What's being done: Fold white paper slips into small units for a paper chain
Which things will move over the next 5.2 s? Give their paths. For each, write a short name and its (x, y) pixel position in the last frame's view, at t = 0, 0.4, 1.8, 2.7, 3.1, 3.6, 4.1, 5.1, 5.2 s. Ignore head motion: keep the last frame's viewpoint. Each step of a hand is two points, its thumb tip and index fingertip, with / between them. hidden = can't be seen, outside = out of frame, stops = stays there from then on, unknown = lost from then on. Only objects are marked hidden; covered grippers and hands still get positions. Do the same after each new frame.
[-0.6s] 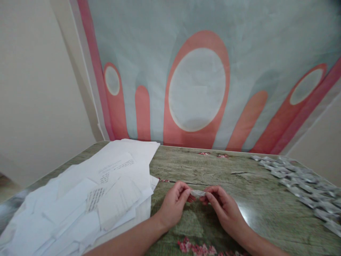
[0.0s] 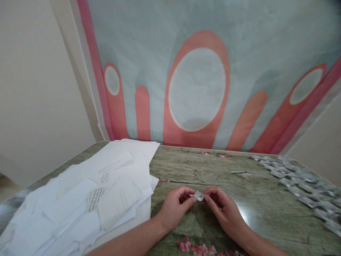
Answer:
small folded white paper unit: (198, 196) (199, 196) (197, 196) (269, 185) outside outside outside hidden hidden
left hand: (197, 199)/(197, 197) (197, 198)/(197, 197) (193, 194)/(196, 194) (191, 190)/(192, 188) (192, 191)/(193, 191) (192, 193)/(193, 192) (193, 193)/(194, 192) (140, 209)/(139, 191) (132, 210)/(129, 192)
right hand: (207, 198)/(204, 197) (206, 198)/(203, 198) (205, 197)/(198, 194) (286, 191)/(277, 187) outside outside outside (215, 233)/(210, 240) (214, 231)/(209, 237)

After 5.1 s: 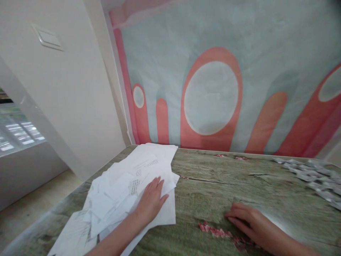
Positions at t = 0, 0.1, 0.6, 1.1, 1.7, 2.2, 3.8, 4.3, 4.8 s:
white paper slip with printed text: (152, 183) (152, 183) (152, 184) (153, 185) (154, 183) (209, 208) (216, 205) (220, 205) (219, 204)
left hand: (167, 196)/(165, 183) (161, 196)/(158, 183) (158, 195)/(155, 184) (157, 194)/(154, 185) (152, 184)/(154, 182) (206, 195)/(209, 200) unknown
right hand: (230, 219)/(227, 225) (229, 217)/(225, 223) (229, 217)/(224, 220) (229, 217)/(225, 221) (229, 216)/(225, 221) (236, 216)/(225, 201) (230, 220)/(225, 220) (232, 217)/(229, 221) (230, 206)/(230, 213)

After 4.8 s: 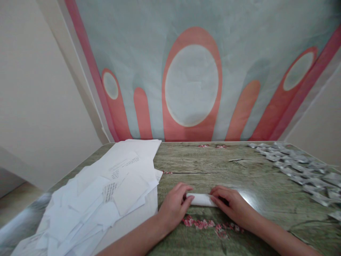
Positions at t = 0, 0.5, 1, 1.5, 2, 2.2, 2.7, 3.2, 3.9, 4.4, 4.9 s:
left hand: (193, 198)/(195, 194) (214, 244)/(208, 208) (214, 244)/(208, 206) unknown
right hand: (212, 197)/(212, 204) (213, 198)/(212, 204) (214, 197)/(211, 194) (213, 198)/(209, 197) (212, 199)/(209, 195) (212, 199)/(210, 195) (213, 200)/(209, 195) (213, 200)/(209, 195) (213, 207)/(205, 202) (211, 214)/(205, 205) (208, 222)/(205, 205)

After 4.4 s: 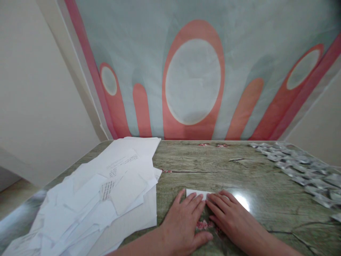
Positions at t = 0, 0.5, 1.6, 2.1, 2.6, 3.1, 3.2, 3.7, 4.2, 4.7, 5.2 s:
left hand: (216, 241)/(208, 203) (213, 232)/(207, 206) (209, 226)/(199, 203) (210, 228)/(198, 203) (209, 225)/(201, 202) (206, 223)/(195, 200) (203, 220)/(192, 199) (199, 218)/(190, 198) (198, 215)/(190, 197) (192, 211)/(190, 202) (198, 202)/(203, 191)
right hand: (211, 214)/(204, 205) (208, 223)/(205, 205) (207, 222)/(208, 206) (216, 217)/(217, 211) (212, 214)/(203, 203) (213, 215)/(203, 203) (213, 214)/(203, 203) (220, 213)/(212, 206) (224, 207)/(214, 205) (213, 204)/(205, 191) (213, 205)/(204, 195)

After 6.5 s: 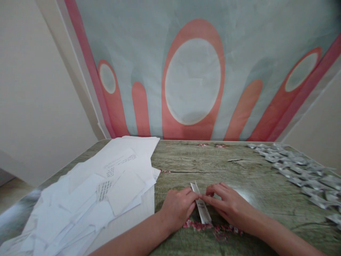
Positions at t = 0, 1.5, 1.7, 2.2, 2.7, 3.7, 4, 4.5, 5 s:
white paper slip with printed text: (201, 204) (201, 192) stops
left hand: (194, 203)/(198, 201) (198, 198)/(196, 204) (196, 194)/(193, 201) (222, 237)/(210, 200) (221, 240)/(210, 200) (219, 239)/(208, 198) unknown
right hand: (215, 202)/(199, 198) (211, 195)/(212, 202) (210, 190)/(216, 201) (208, 188)/(215, 197) (210, 188)/(210, 184) (205, 183)/(205, 186) stops

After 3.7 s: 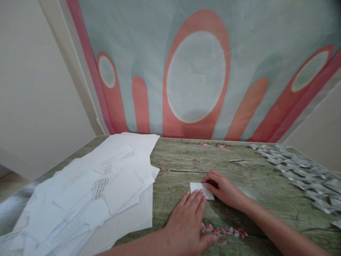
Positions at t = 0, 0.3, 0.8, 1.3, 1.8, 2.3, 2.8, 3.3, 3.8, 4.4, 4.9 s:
right hand: (206, 184)/(205, 186) (205, 185)/(205, 187) (207, 184)/(206, 187) (208, 184)/(206, 187) (209, 183)/(207, 187) (209, 185)/(204, 185) (205, 189)/(199, 188) (206, 189)/(200, 189) (206, 189)/(201, 189) (205, 190)/(202, 191) (208, 207)/(201, 202)

